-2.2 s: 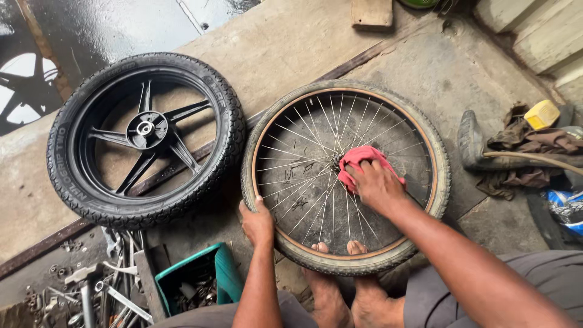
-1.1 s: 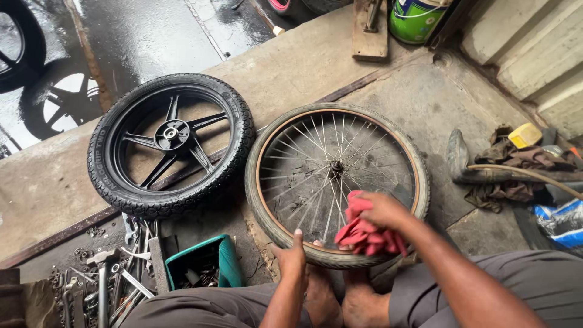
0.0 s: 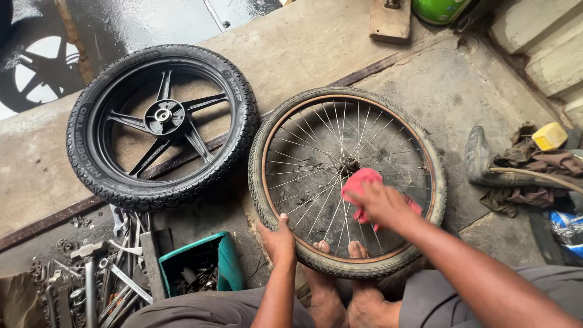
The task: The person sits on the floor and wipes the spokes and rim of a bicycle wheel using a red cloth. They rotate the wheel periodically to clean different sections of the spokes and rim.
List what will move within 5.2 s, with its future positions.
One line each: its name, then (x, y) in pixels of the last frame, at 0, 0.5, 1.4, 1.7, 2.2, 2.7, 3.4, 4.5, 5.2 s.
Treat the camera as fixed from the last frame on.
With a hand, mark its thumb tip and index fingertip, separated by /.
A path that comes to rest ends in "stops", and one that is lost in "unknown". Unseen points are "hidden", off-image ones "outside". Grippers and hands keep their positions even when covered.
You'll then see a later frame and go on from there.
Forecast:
red cloth: (369, 191) (355, 190) (362, 189) (362, 188) (396, 209) (366, 225) (357, 177) (348, 179) (354, 223)
left hand: (283, 213)/(259, 216) (284, 213)/(255, 216) (283, 213)/(255, 214) (283, 213)/(256, 215) (270, 208)/(250, 218) (278, 210)/(255, 220) (280, 212)/(256, 222) stops
right hand: (360, 210)/(345, 188) (358, 196)/(348, 177) (361, 202)/(347, 178) (355, 206)/(343, 184) (374, 215)/(379, 191) (353, 215)/(353, 196) (356, 200)/(338, 182) (342, 191)/(346, 166) (336, 206)/(330, 186)

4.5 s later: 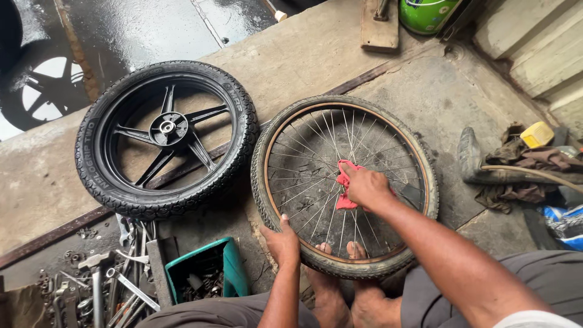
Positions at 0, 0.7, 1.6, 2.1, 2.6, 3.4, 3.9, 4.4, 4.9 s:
red cloth: (349, 184) (356, 226) (364, 172) (369, 179) (398, 192) (374, 223) (363, 179) (360, 181) (364, 186)
right hand: (343, 196)/(346, 171) (338, 210)/(331, 191) (364, 191)/(351, 171) (366, 200)/(360, 180) (392, 204)/(394, 185) (363, 206)/(359, 193) (356, 197)/(342, 180) (358, 196)/(340, 177) (359, 203)/(343, 183)

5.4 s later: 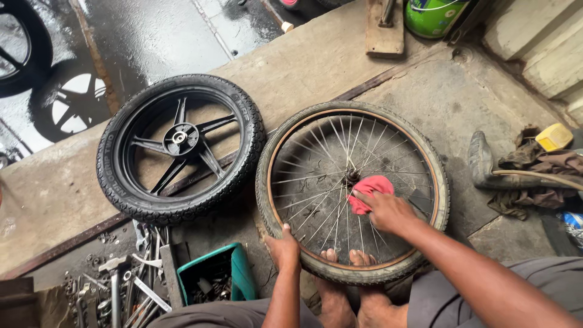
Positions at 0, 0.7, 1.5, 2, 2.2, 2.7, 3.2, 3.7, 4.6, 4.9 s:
red cloth: (371, 192) (369, 222) (366, 190) (359, 203) (364, 220) (369, 238) (377, 227) (398, 211) (362, 203) (358, 182)
right hand: (373, 212)/(356, 193) (352, 225)/(356, 204) (357, 207)/(344, 184) (360, 221)/(347, 197) (358, 217)/(349, 192) (361, 228)/(351, 209) (371, 218)/(362, 199) (398, 211)/(394, 197) (367, 205)/(360, 185) (357, 205)/(347, 182)

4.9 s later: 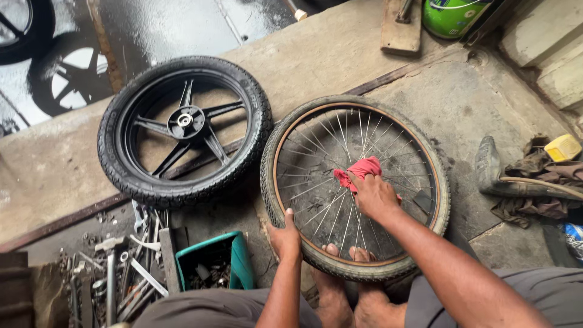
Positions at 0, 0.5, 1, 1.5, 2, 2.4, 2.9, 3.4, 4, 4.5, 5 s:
red cloth: (361, 173) (359, 192) (364, 208) (382, 225) (385, 213) (427, 214) (410, 236) (378, 198) (367, 197) (376, 201) (400, 197)
right hand: (358, 196)/(350, 173) (365, 206)/(356, 181) (366, 209)/(362, 183) (375, 217)/(368, 193) (375, 195)/(374, 181) (413, 219)/(408, 207) (391, 231)/(397, 212) (382, 207)/(371, 191) (366, 214)/(356, 195) (372, 210)/(363, 201) (399, 198)/(393, 184)

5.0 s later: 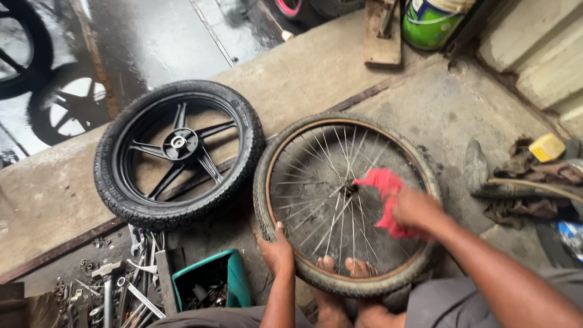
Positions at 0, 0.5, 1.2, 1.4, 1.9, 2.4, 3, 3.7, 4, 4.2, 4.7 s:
red cloth: (390, 202) (377, 179) (399, 249) (397, 250) (365, 268) (354, 185) (358, 193) (366, 195) (374, 201) (366, 191) (419, 155)
right hand: (389, 203)/(383, 190) (368, 200)/(364, 184) (383, 247)/(383, 233) (376, 247)/(378, 235) (354, 250)/(350, 232) (353, 218)/(344, 195) (353, 224)/(347, 205) (370, 226)/(355, 204) (376, 209)/(367, 193) (371, 218)/(361, 199) (410, 159)/(420, 143)

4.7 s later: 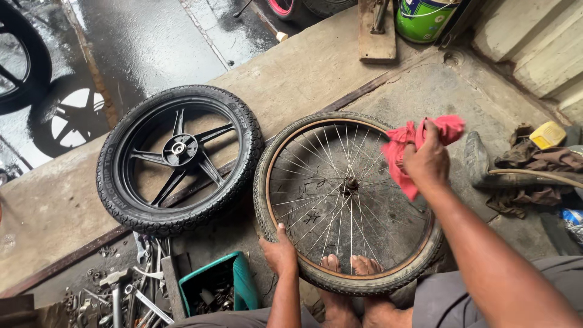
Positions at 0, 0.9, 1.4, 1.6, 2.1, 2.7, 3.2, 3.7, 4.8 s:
wire-spoked bicycle wheel: (349, 199) (350, 197) (353, 197) (351, 194) (369, 166) (339, 173) (347, 192) (335, 198) (356, 202)
red cloth: (414, 149) (360, 182) (446, 158) (495, 201) (489, 200) (473, 222) stops
dark rubber strip: (445, 231) (445, 231) (445, 231) (445, 231) (445, 231) (389, 209) outside outside hidden
left hand: (281, 225)/(265, 238) (281, 226)/(263, 239) (285, 222)/(271, 233) (287, 213)/(271, 221) (339, 243)/(290, 230) (330, 231)/(289, 204) (364, 261)/(312, 213) (394, 312)/(327, 265) outside/(371, 281)
right hand: (406, 154)/(416, 137) (376, 202)/(359, 191) (453, 168)/(464, 143) (488, 169)/(512, 156) (480, 176)/(493, 161) (392, 222)/(397, 207) (498, 176)/(499, 163) (363, 188)/(355, 185) (370, 189)/(362, 188)

